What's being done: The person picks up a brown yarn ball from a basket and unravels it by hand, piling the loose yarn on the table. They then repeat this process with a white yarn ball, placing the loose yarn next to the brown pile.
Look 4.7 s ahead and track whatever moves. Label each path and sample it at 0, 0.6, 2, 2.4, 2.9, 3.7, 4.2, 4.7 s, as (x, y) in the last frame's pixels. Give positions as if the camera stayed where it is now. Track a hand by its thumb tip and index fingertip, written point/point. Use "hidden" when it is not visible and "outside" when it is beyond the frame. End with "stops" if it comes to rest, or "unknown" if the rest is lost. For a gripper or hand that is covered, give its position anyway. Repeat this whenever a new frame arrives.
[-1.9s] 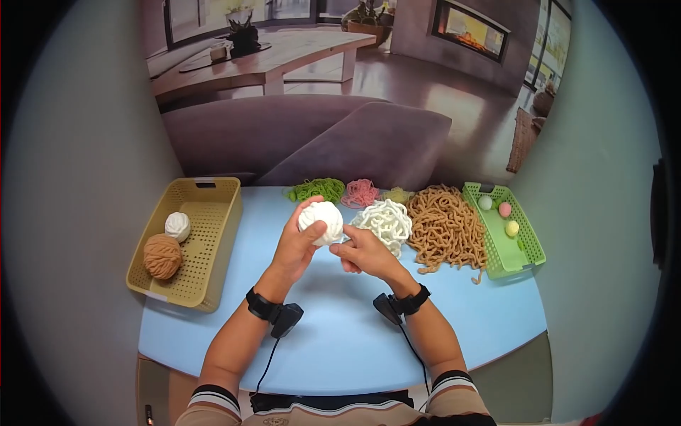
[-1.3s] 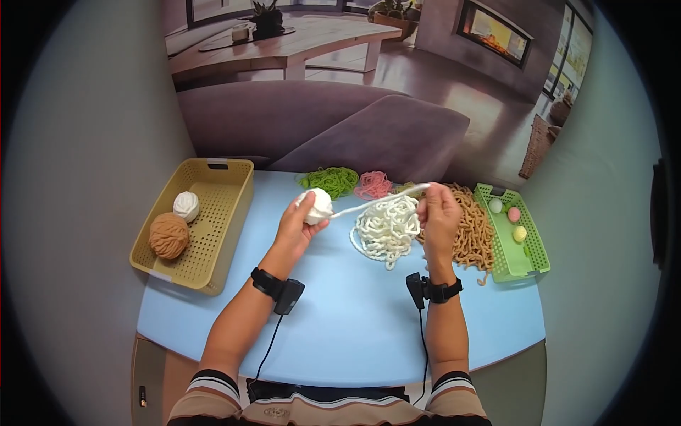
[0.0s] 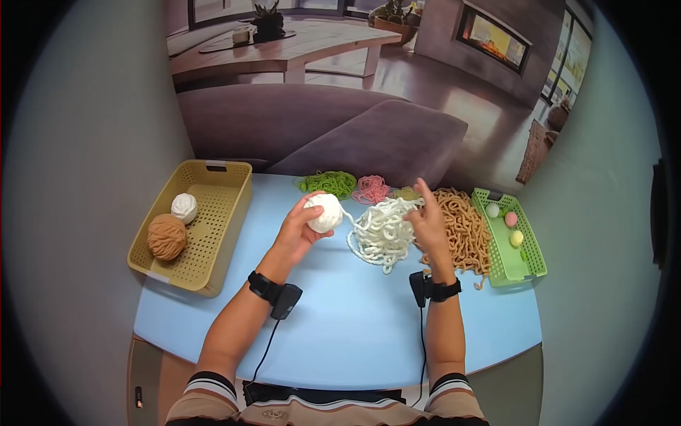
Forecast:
white yarn ball: (323, 212) (340, 241) (337, 223) (323, 209) (334, 222) (323, 221) (320, 213) (339, 230)
left hand: (321, 206)/(325, 193) (353, 246)/(355, 227) (339, 224)/(340, 204) (321, 206)/(321, 192) (333, 216)/(343, 203) (338, 225)/(333, 205) (324, 207)/(325, 194) (348, 237)/(351, 208)
right hand: (411, 208)/(420, 181) (389, 203)/(378, 207) (371, 214)/(361, 225) (401, 202)/(386, 213) (356, 230)/(358, 195) (387, 211)/(375, 218) (399, 206)/(408, 183) (372, 211)/(365, 220)

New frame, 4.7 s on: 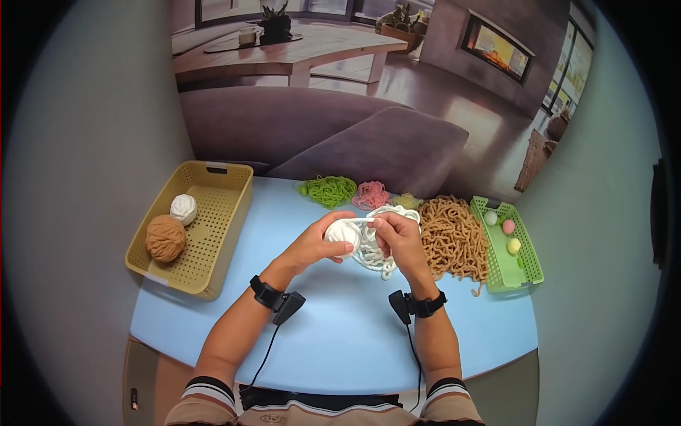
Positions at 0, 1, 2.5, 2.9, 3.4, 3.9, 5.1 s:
white yarn ball: (342, 236) (338, 233) (345, 254) (343, 236) (349, 241) (331, 218) (324, 227)
left hand: (351, 243)/(354, 215) (344, 231)/(347, 210) (355, 261)/(356, 241) (354, 240)/(353, 223) (358, 243)/(358, 228) (336, 214)/(336, 198) (318, 215)/(327, 210)
right hand: (376, 219)/(368, 227) (370, 226)/(361, 224) (436, 197)/(423, 198) (404, 211)/(410, 189) (390, 233)/(384, 219) (351, 246)/(350, 226) (354, 233)/(359, 203)

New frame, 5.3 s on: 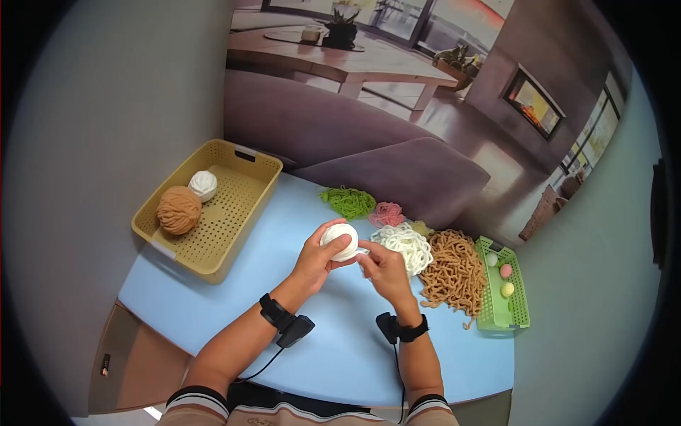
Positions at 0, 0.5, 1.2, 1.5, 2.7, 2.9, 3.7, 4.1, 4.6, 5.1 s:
white yarn ball: (339, 242) (347, 271) (336, 251) (342, 259) (345, 263) (342, 258) (342, 259) (347, 272) stops
left hand: (345, 232)/(346, 222) (358, 274)/(364, 260) (343, 239)/(347, 237) (353, 254)/(353, 248) (353, 257)/(356, 245) (349, 248)/(353, 242) (349, 245)/(350, 247) (358, 275)/(362, 260) (356, 255)/(359, 250) (360, 264)/(358, 259)
right hand: (355, 257)/(356, 244) (426, 229)/(420, 231) (383, 252)/(391, 226) (384, 247)/(381, 244) (436, 227)/(432, 227) (396, 239)/(394, 233) (352, 267)/(360, 260) (402, 245)/(399, 241) (425, 242)/(432, 225) (369, 259)/(370, 257)

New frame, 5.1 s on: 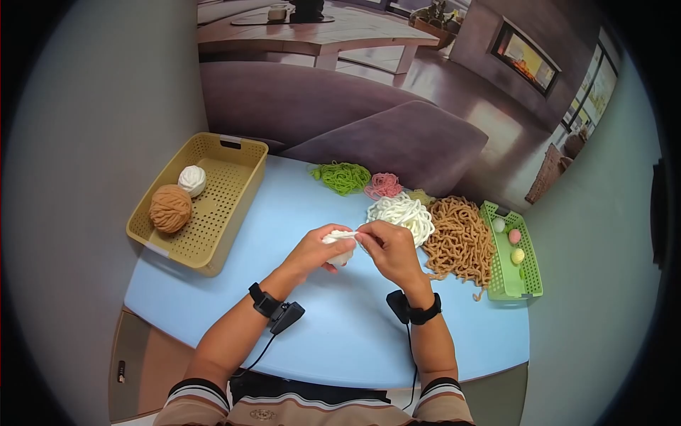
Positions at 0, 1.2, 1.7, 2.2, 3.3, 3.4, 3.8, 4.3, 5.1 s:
white yarn ball: (338, 247) (342, 250) (338, 240) (334, 235) (341, 243) (340, 242) (329, 234) (343, 247) (335, 244)
left hand: (353, 241)/(352, 235) (355, 242)/(355, 237) (343, 226)/(349, 224) (344, 227)/(345, 217) (349, 234)/(350, 226) (349, 235)/(349, 225) (333, 230)/(336, 215) (352, 239)/(356, 233) (338, 229)/(343, 224)
right hand: (361, 235)/(362, 232) (360, 239)/(359, 234) (425, 205)/(430, 196) (346, 247)/(353, 242) (354, 238)/(355, 234) (355, 240)/(357, 237) (425, 204)/(424, 204) (369, 237)/(366, 217) (411, 213)/(411, 213)

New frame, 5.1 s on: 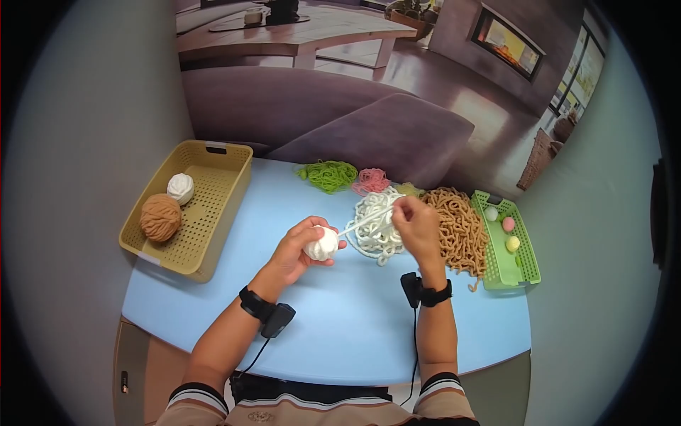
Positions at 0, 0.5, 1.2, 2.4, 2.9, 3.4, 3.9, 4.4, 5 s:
white yarn ball: (321, 243) (326, 243) (325, 238) (320, 237) (316, 231) (318, 229) (329, 238) (313, 232) (311, 229)
left hand: (322, 228)/(328, 222) (332, 232)/(336, 225) (323, 230)/(329, 218) (327, 235)/(332, 215) (317, 220)/(321, 212) (328, 230)/(323, 210) (334, 242)/(334, 221) (308, 216)/(325, 216) (303, 217)/(318, 208)
right hand: (396, 207)/(397, 206) (406, 204)/(411, 187) (387, 211)/(390, 213) (360, 230)/(357, 228) (436, 188)/(437, 180) (341, 241)/(341, 231) (410, 194)/(405, 193) (369, 220)/(373, 199) (401, 198)/(393, 205)

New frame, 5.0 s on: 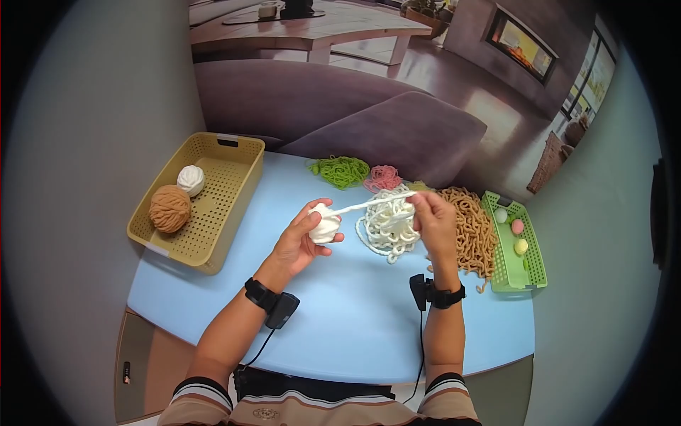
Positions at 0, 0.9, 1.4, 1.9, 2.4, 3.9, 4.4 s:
white yarn ball: (323, 224) (364, 207) (350, 206) (362, 216) (355, 188) (357, 203) (346, 193)
left hand: (316, 211)/(330, 203) (388, 216)/(381, 196) (365, 202)/(365, 191) (379, 220)/(376, 206) (368, 189)/(361, 176) (366, 205)/(366, 184) (358, 189)/(354, 179)
right hand: (414, 196)/(406, 202) (398, 212)/(395, 213) (418, 209)/(425, 193) (411, 197)/(407, 194) (360, 212)/(368, 192) (412, 204)/(415, 200) (361, 222)/(360, 216)

